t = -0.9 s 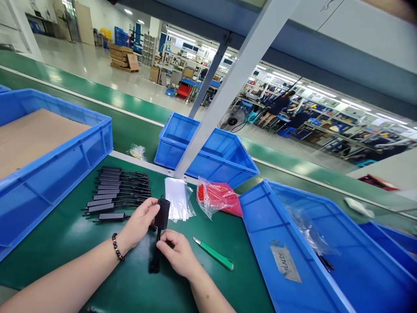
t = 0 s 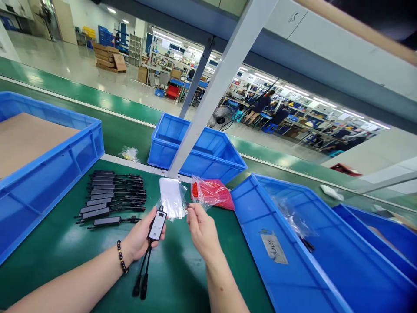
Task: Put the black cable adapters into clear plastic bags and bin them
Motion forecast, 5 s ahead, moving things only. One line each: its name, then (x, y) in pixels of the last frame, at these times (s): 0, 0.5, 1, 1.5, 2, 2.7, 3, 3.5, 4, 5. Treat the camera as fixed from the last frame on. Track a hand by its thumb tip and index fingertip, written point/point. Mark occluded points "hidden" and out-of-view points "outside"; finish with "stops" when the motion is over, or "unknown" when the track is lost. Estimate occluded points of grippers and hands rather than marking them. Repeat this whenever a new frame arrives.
black cable adapter: (156, 230) (155, 232) (158, 231) (158, 232) (158, 233) (158, 233) (158, 233) (158, 234) (157, 222) (156, 205)
green utility knife: (194, 221) hidden hidden hidden hidden hidden hidden hidden (196, 238) (217, 235)
left hand: (156, 209)/(168, 217) (157, 210)/(164, 222) (158, 212)/(165, 221) (158, 212)/(167, 220) (158, 212)/(166, 222) (159, 213)/(164, 222) (159, 213)/(165, 222) (159, 213)/(165, 223) (160, 213)/(164, 212) (159, 212)/(159, 209)
right hand: (189, 213)/(184, 214) (170, 218)/(169, 226) (169, 218)/(169, 226) (169, 218)/(168, 227) (168, 218)/(167, 230) (169, 218)/(168, 229) (169, 218)/(169, 230) (167, 220)/(166, 235) (179, 224)/(185, 232) (173, 213)/(171, 215)

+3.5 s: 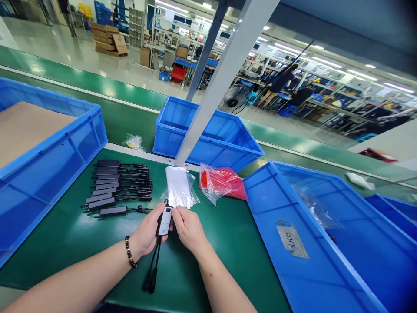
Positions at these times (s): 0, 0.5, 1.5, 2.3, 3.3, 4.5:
black cable adapter: (164, 225) (163, 213) (161, 195) (160, 198) (151, 227) (144, 238)
clear plastic bag: hidden hidden hidden (173, 199) (164, 203) (164, 208)
green utility knife: hidden (204, 227) (226, 225) stops
left hand: (165, 204)/(172, 214) (165, 204)/(170, 203) (165, 203)/(165, 200) (164, 208)/(165, 200) (153, 243)/(151, 244) (148, 254)/(145, 255)
right hand: (174, 211)/(173, 225) (186, 214)/(193, 222) (179, 203)/(177, 205) (179, 205)/(175, 205) (170, 209)/(170, 216) (165, 217)/(161, 218)

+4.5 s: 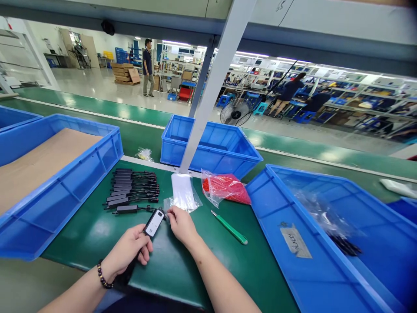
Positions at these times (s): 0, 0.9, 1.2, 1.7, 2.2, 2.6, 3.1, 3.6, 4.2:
black cable adapter: (152, 226) (146, 224) (149, 230) (152, 229) (154, 229) (156, 222) (160, 208) (161, 210) (171, 208)
clear plastic bag: (170, 206) (165, 206) (167, 204) (169, 202) (169, 203) (167, 197) (166, 195) (168, 202) (178, 204)
left hand: (155, 238)/(153, 240) (148, 234)/(146, 240) (148, 240)/(151, 238) (151, 239)/(155, 231) (151, 241)/(156, 230) (156, 230)/(152, 213) (162, 217)/(163, 209) (160, 217)/(162, 213) (166, 234)/(170, 217)
right hand: (171, 214)/(167, 215) (165, 218)/(164, 223) (166, 219)/(164, 220) (168, 218)/(166, 219) (170, 217)/(168, 218) (168, 217)/(166, 220) (170, 222)/(168, 224) (168, 218)/(171, 224) (178, 211)/(179, 218)

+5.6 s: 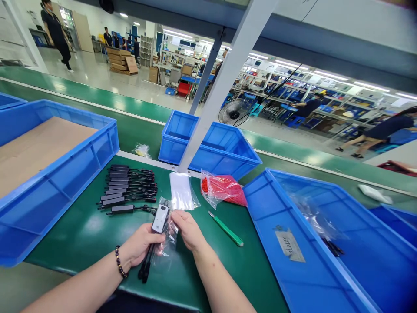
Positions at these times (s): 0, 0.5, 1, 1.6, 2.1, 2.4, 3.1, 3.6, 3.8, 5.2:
black cable adapter: (159, 223) (202, 224) (256, 225) (252, 223) stops
black cable adapter: (125, 208) (125, 208) (125, 208) (125, 208) (141, 208) (148, 223) (169, 223) (171, 226) stops
clear plastic bag: (166, 229) (206, 227) (260, 233) (255, 232) stops
green utility knife: (227, 229) (227, 229) (227, 229) (227, 229) (227, 229) (227, 229) (196, 214) hidden hidden hidden
left hand: (167, 237)/(165, 236) (167, 233)/(171, 231) (170, 242)/(172, 245) (169, 251)/(170, 255) (144, 212)/(151, 210) (146, 211)/(155, 211) (172, 204)/(179, 215) (173, 207)/(181, 214) stops
right hand: (171, 215)/(170, 226) (211, 228)/(211, 234) (277, 225)/(270, 223) (178, 209)/(176, 210) (153, 221)/(153, 217) (183, 223)/(185, 227) (196, 212)/(190, 213) (184, 214)/(184, 220) (184, 214)/(184, 221) (184, 213)/(185, 226)

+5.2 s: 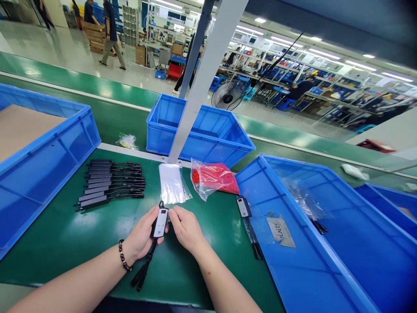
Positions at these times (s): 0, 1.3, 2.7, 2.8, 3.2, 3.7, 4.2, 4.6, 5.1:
black cable adapter: (160, 226) (150, 213) (141, 192) (140, 191) (138, 192) (143, 200) (148, 204) (150, 207) (152, 208)
left hand: (160, 207)/(167, 214) (152, 198)/(157, 201) (146, 202)/(150, 196) (145, 201)/(149, 196) (144, 202)/(148, 197) (147, 209)/(146, 211) (151, 214)/(151, 215) (153, 217)/(154, 218) (154, 219)/(156, 219)
right hand: (171, 210)/(173, 224) (180, 208)/(184, 220) (175, 173)/(179, 170) (175, 173)/(178, 170) (174, 200)/(170, 198) (172, 195)/(173, 197) (174, 194)/(173, 196) (172, 194)/(174, 195) (172, 193)/(171, 198)

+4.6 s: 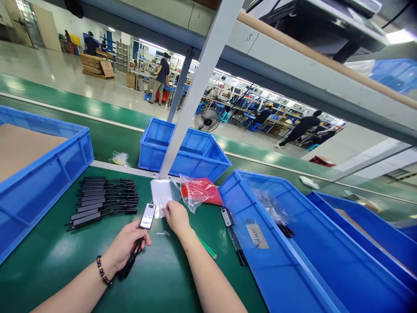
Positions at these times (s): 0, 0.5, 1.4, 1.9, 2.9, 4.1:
black cable adapter: (147, 220) (148, 221) (149, 226) (146, 216) (158, 214) (158, 221)
clear plastic bag: (164, 196) (162, 198) (163, 203) (157, 208) (160, 222) (163, 224)
left hand: (150, 230)/(150, 231) (150, 231)/(152, 232) (150, 235)/(149, 217) (149, 224)/(150, 224) (157, 240)/(160, 220) (159, 237)/(162, 237)
right hand: (165, 209)/(167, 209) (165, 208)/(164, 213) (159, 218)/(156, 219) (162, 208)/(162, 218) (157, 230)/(161, 239) (164, 224)/(170, 235)

